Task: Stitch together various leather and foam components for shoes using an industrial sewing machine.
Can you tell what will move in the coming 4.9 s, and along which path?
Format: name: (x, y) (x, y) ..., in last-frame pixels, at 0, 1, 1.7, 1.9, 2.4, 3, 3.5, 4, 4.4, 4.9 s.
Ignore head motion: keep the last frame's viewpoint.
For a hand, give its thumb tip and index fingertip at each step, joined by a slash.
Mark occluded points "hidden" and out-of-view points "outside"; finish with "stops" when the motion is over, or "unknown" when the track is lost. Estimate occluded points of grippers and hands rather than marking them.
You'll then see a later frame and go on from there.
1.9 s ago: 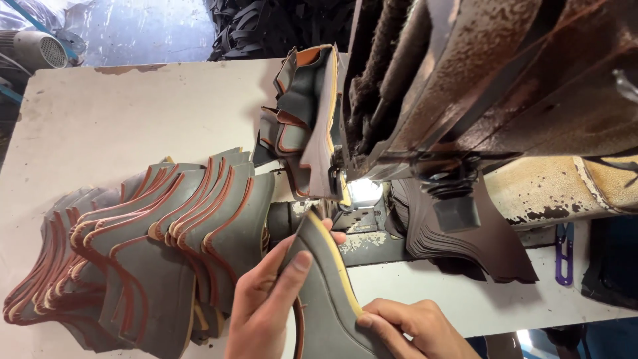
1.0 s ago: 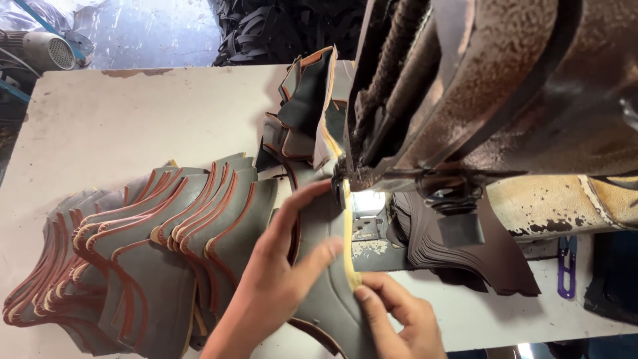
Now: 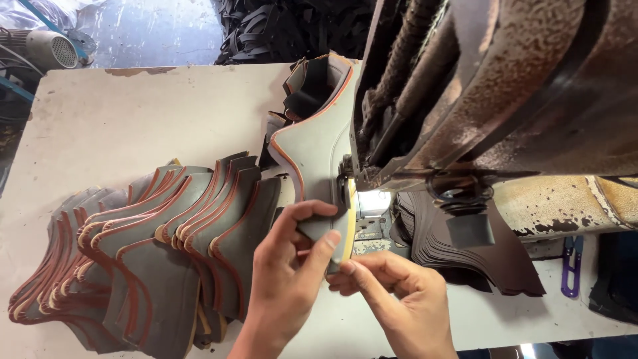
grey shoe panel with yellow edge: (319, 160) (255, 159) stops
grey shoe panel with yellow edge: hidden (238, 252) (308, 328) (281, 327) (305, 272) (327, 300) (318, 284) (314, 221) (306, 189) (312, 169)
brown leather piece: (493, 249) (455, 253) (350, 274) hidden hidden hidden hidden hidden hidden hidden
left hand: (333, 243)/(332, 214) (242, 253)/(229, 249) outside/(302, 357) outside/(282, 341) (306, 302)/(287, 256) (329, 272)/(336, 234) (325, 227)/(323, 197) (324, 241)/(314, 187) (331, 265)/(325, 220) (329, 210)/(326, 192)
right hand: (350, 271)/(341, 275) (501, 251)/(502, 239) (393, 278)/(392, 263) (304, 343)/(292, 331) (342, 314)/(332, 309) (346, 344)/(342, 336) (349, 312)/(343, 313) (370, 278)/(365, 271) (354, 280)/(346, 281) (424, 238)/(422, 223)

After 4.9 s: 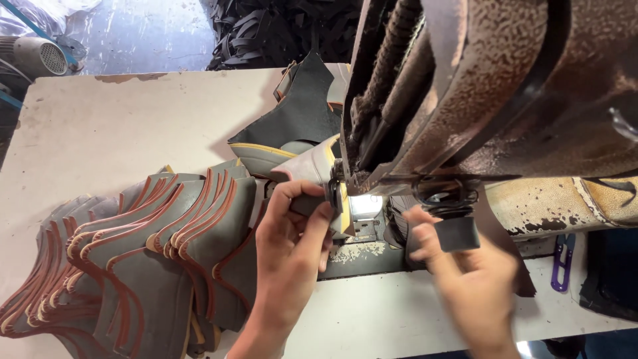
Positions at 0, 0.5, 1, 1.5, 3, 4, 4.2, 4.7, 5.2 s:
grey shoe panel with yellow edge: hidden (267, 284) (272, 272) (267, 273) (320, 280) (309, 167) (310, 160) (285, 134) (307, 141)
brown leather piece: (493, 239) (489, 232) (387, 273) (376, 273) hidden hidden hidden hidden hidden
brown leather piece: hidden hidden (481, 253) (481, 253) (481, 253) (481, 253) (481, 253) (468, 249) (486, 241)
left hand: (329, 212)/(326, 194) (295, 240)/(241, 201) (282, 280)/(232, 238) (259, 312)/(248, 296) (321, 215)/(325, 202) (330, 259)/(326, 217) (325, 233)/(321, 206) (318, 221)/(274, 168) (289, 335)/(235, 265)
right hand: (422, 237)/(420, 223) (511, 223)/(522, 213) (423, 291)/(419, 279) (411, 292)/(406, 280) (350, 308)/(342, 308) (349, 276)/(340, 277) (345, 262)/(333, 261) (484, 231)/(496, 231) (518, 227)/(525, 216)

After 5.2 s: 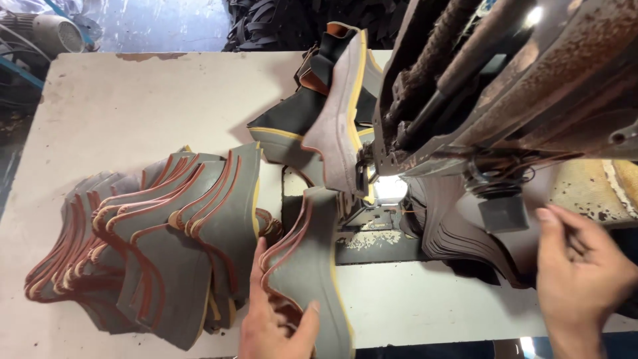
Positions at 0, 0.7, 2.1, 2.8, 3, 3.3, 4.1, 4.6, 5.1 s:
grey shoe panel with yellow edge: (309, 274) (292, 260) (350, 268) (352, 172) (344, 150) (345, 138) (323, 109) stops
grey shoe panel with yellow edge: hidden hidden hidden (330, 316) (330, 316) (330, 316) (309, 257) (314, 271) (341, 285)
brown leather piece: (513, 229) (410, 247) hidden hidden hidden hidden hidden hidden hidden
brown leather piece: hidden (513, 238) (513, 238) (513, 238) (513, 238) (513, 238) (513, 226) (390, 258) hidden
left hand: (311, 314)/(258, 244) (286, 289)/(284, 271) (347, 199)/(351, 188) (350, 190)/(318, 137) (355, 222)/(349, 185) (356, 231)/(354, 203) (308, 253)/(281, 215) (309, 281)/(308, 257) (319, 255)/(335, 272)
right hand: (549, 216)/(557, 205) (439, 277)/(431, 260) (365, 300)/(354, 291) (400, 253)/(397, 242) (375, 265)/(370, 258) (370, 257)/(360, 259) (537, 211)/(543, 200) (420, 278)/(410, 263) (384, 310)/(374, 301)

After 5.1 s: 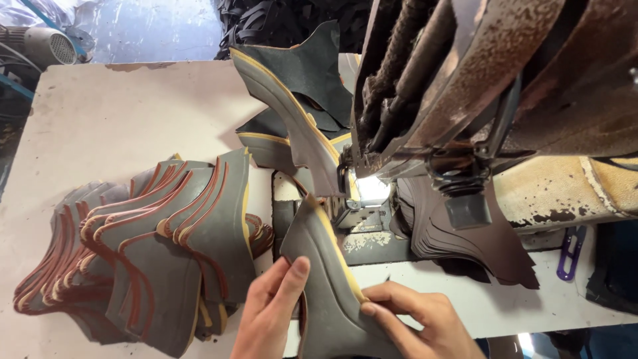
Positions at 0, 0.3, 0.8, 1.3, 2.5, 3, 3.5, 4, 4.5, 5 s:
grey shoe panel with yellow edge: (324, 294) (337, 296) (331, 283) (330, 233) (308, 138) (320, 143) stops
grey shoe panel with yellow edge: hidden hidden hidden (324, 307) (324, 307) (311, 280) (301, 280) (325, 276) (334, 288) (329, 275)
brown leather piece: (486, 242) (486, 242) (486, 242) (486, 242) (486, 242) (490, 225) (377, 246) hidden hidden hidden
left hand: (303, 265)/(320, 280) (322, 267)/(338, 224) (325, 238)/(341, 203) (345, 259)/(334, 185) (328, 191)/(322, 175) (317, 250)/(281, 208) (310, 303)/(301, 255) (324, 291)/(331, 266) (335, 253)/(337, 203) (331, 216)/(331, 190)
right hand: (369, 317)/(358, 308) (375, 327)/(364, 310) (353, 320)/(349, 319) (371, 266)/(362, 264) (394, 230)/(383, 224) (499, 210)/(514, 208) (403, 274)/(395, 271) (358, 300)/(350, 308) (356, 322)/(346, 300) (349, 309)/(347, 312)

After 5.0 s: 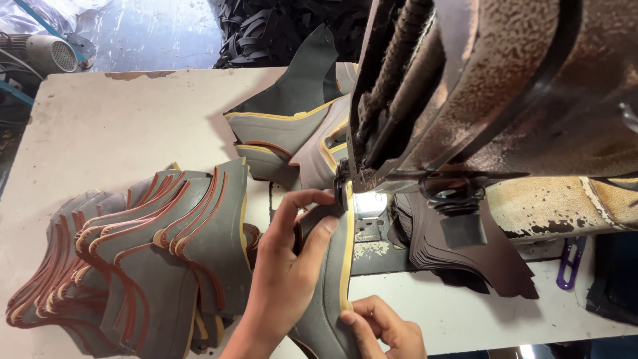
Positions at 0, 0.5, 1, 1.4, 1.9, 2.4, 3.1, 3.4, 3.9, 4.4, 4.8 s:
grey shoe panel with yellow edge: (327, 289) (317, 227) (306, 171) (304, 139) (294, 128) stops
grey shoe panel with yellow edge: hidden hidden hidden hidden hidden (252, 262) (223, 255) (210, 249) (312, 315) (322, 294) (314, 275)
brown leather piece: (488, 254) (488, 254) (488, 254) (488, 254) (480, 251) (477, 241) (439, 274) (432, 273) hidden hidden hidden
left hand: (330, 229)/(331, 203) (332, 257)/(321, 201) (323, 241)/(319, 202) (328, 221)/(322, 194) (318, 189)/(306, 151) (240, 269)/(228, 232) (220, 232)/(218, 236) (180, 276)/(187, 254) (287, 271)/(321, 249) (322, 249)/(330, 225) (317, 206)/(320, 193)
right hand: (348, 320)/(345, 324) (367, 266)/(362, 264) (344, 271)/(336, 274) (349, 249)/(343, 250) (473, 232)/(495, 215) (509, 236)/(515, 230) (473, 279)/(473, 275) (461, 288)/(465, 280) (357, 346)/(351, 338) (339, 331)/(334, 330) (342, 302)/(332, 299)

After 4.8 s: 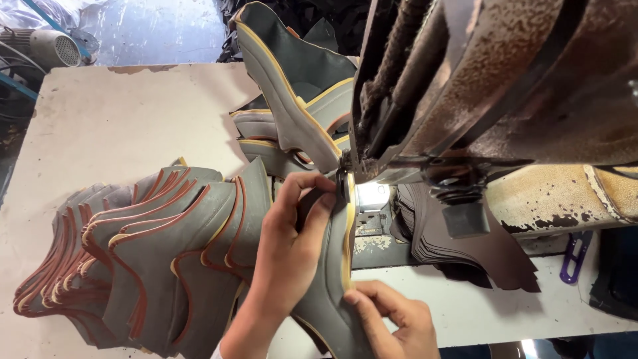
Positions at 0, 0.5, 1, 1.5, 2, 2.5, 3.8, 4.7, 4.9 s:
grey shoe panel with yellow edge: (327, 274) (328, 211) (321, 163) (314, 146) (308, 150) stops
grey shoe panel with yellow edge: (251, 219) (251, 219) (251, 219) (251, 219) (271, 230) (307, 268) (319, 274) (315, 149) (316, 150)
brown leather piece: (488, 247) (488, 247) (488, 247) (488, 247) (500, 227) (369, 264) hidden hidden hidden
left hand: (330, 204)/(333, 191) (340, 235)/(338, 187) (341, 244)/(335, 201) (339, 191)/(333, 176) (274, 245)/(242, 220) (310, 310)/(319, 273) (327, 201)/(330, 187) (340, 248)/(335, 199) (340, 234)/(337, 204)
right hand: (353, 301)/(343, 298) (386, 259)/(377, 250) (357, 268)/(347, 265) (491, 215)/(503, 185) (533, 215)/(545, 210) (384, 293)/(370, 282) (355, 298)/(348, 294) (362, 267)/(353, 263) (357, 258)/(347, 258)

